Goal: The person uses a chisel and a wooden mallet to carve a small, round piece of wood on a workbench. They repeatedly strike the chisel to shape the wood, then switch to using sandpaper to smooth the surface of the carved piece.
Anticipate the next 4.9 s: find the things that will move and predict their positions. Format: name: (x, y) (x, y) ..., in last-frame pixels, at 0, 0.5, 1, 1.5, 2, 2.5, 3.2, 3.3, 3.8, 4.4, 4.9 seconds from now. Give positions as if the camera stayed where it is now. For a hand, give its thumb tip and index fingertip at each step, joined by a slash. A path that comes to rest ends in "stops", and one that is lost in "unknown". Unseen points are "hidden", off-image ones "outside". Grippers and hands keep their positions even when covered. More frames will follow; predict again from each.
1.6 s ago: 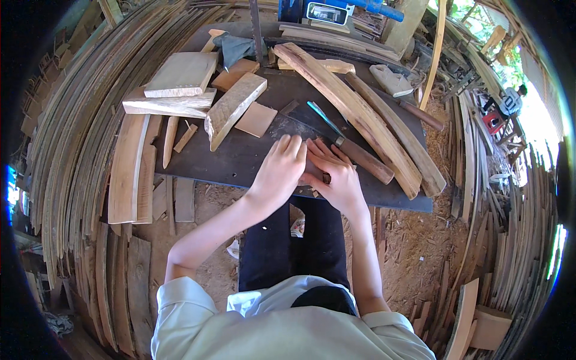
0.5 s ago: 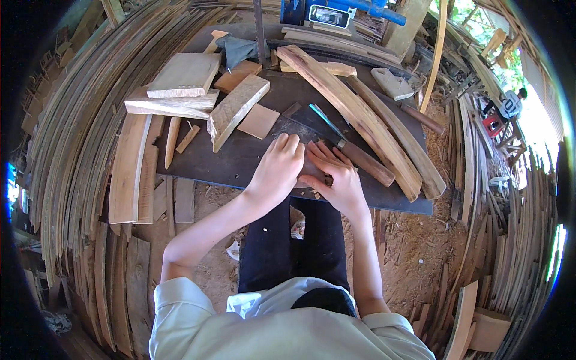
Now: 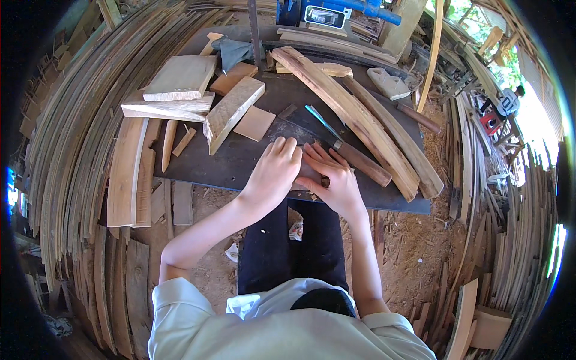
left hand: (289, 165)/(295, 157) (295, 161)/(293, 153) (292, 164)/(293, 160) (289, 163)/(292, 159) (293, 166)/(294, 163) (291, 163)/(294, 159) (285, 153)/(286, 148) (281, 154)/(284, 147) (288, 163)/(291, 148) (291, 166)/(294, 157) (280, 163)/(294, 146)

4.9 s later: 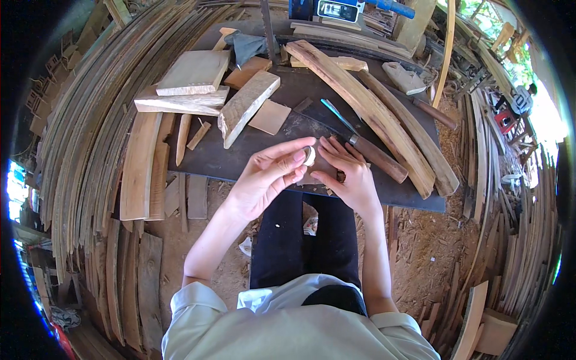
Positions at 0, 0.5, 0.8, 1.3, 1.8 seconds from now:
left hand: (295, 157)/(310, 140) (285, 149)/(312, 166) (292, 155)/(315, 160) (297, 157)/(311, 150) (284, 142)/(315, 139)

